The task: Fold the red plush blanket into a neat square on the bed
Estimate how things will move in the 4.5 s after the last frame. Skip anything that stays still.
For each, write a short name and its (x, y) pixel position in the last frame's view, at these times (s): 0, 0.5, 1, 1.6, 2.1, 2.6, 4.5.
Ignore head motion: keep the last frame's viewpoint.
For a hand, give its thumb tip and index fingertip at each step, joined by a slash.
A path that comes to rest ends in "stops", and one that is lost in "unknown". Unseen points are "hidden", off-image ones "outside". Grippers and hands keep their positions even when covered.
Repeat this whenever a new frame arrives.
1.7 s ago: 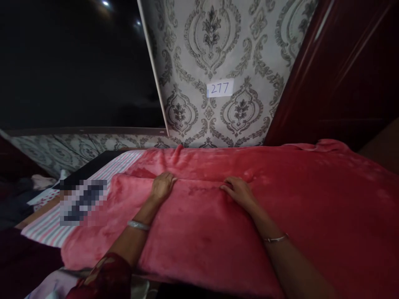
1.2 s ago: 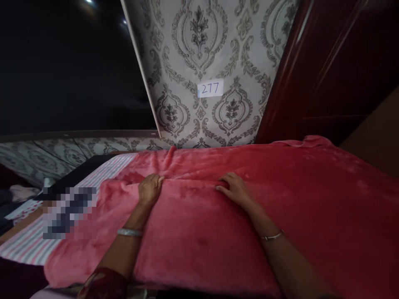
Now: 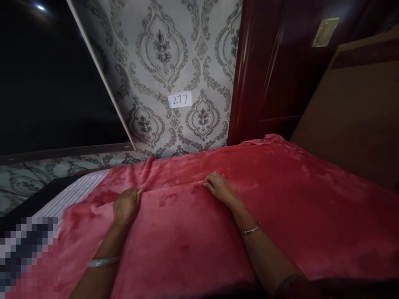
red plush blanket: (203, 218) (202, 211) (202, 205) (206, 205) (210, 204) (208, 215) (188, 212)
left hand: (140, 191)/(138, 198) (190, 188)/(187, 191) (189, 186)/(186, 190) (190, 185)/(185, 189) (190, 187)/(186, 189) (180, 199)/(180, 200) (32, 143)/(21, 146)
right hand: (204, 183)/(205, 186) (201, 183)/(204, 185) (247, 173)/(242, 169) (242, 182)/(240, 181) (252, 174)/(248, 176) (256, 175)/(253, 178) (292, 112)/(291, 116)

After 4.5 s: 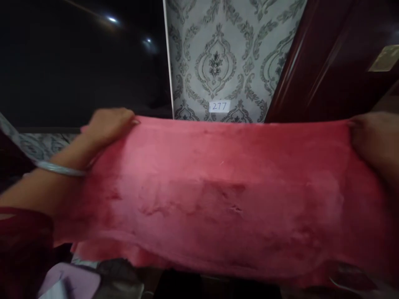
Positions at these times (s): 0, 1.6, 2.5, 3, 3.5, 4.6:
red plush blanket: (221, 191) (255, 208) (252, 208) (256, 210) (259, 208) (259, 206)
left hand: (139, 121)/(129, 122) (161, 170)/(158, 174) (135, 192)/(132, 195) (136, 198)/(128, 204) (133, 208)/(120, 213) (129, 216)/(118, 218)
right hand: (333, 129)/(331, 133) (247, 229)/(239, 221) (255, 234)/(245, 227) (258, 247)/(248, 239) (261, 248)/(252, 242) (261, 253)/(253, 245)

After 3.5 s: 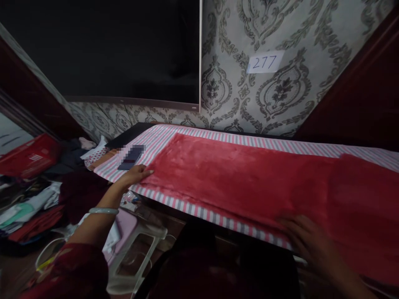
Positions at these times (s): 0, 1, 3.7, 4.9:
red plush blanket: (296, 193) (296, 191) (288, 182) (219, 168)
left hand: (156, 171)/(146, 174) (154, 177)/(144, 178) (153, 164)/(145, 166) (146, 173)/(146, 172)
right hand: (286, 231)/(274, 222) (285, 235)/(275, 225) (302, 217)/(290, 208) (183, 137)/(185, 135)

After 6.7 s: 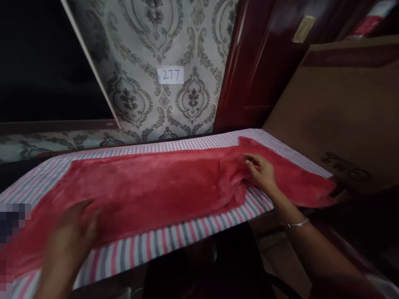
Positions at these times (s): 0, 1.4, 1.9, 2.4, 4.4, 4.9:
red plush blanket: (184, 184) (215, 182) (212, 182) (212, 187) (158, 181) (160, 175)
right hand: (246, 161)/(241, 156) (229, 206)/(223, 203) unknown

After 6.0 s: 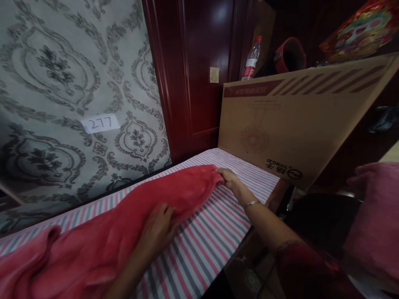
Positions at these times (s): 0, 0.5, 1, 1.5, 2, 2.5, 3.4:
red plush blanket: (103, 245) (112, 239) (124, 237) (136, 247) (143, 206) (139, 228) (131, 237)
left hand: (174, 220)/(177, 210) (194, 186)/(193, 176) (161, 159)/(160, 148) (188, 154)/(192, 155) (207, 144)/(210, 137) (233, 185)/(235, 185) (246, 212)/(251, 206)
right hand: (210, 167)/(213, 171) (201, 183)/(198, 177) (205, 178)/(205, 178) (210, 191)/(208, 185) (252, 173)/(254, 181) (246, 194)/(247, 194) (249, 191)/(249, 194)

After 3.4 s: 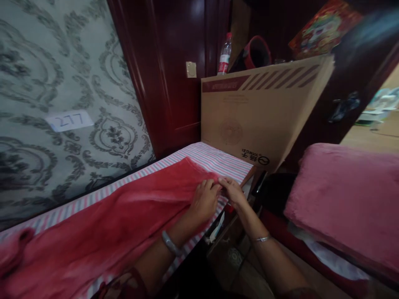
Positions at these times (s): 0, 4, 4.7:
red plush blanket: (106, 228) (122, 242) (137, 234)
left hand: (216, 196)/(221, 190) outside (65, 219)/(67, 214)

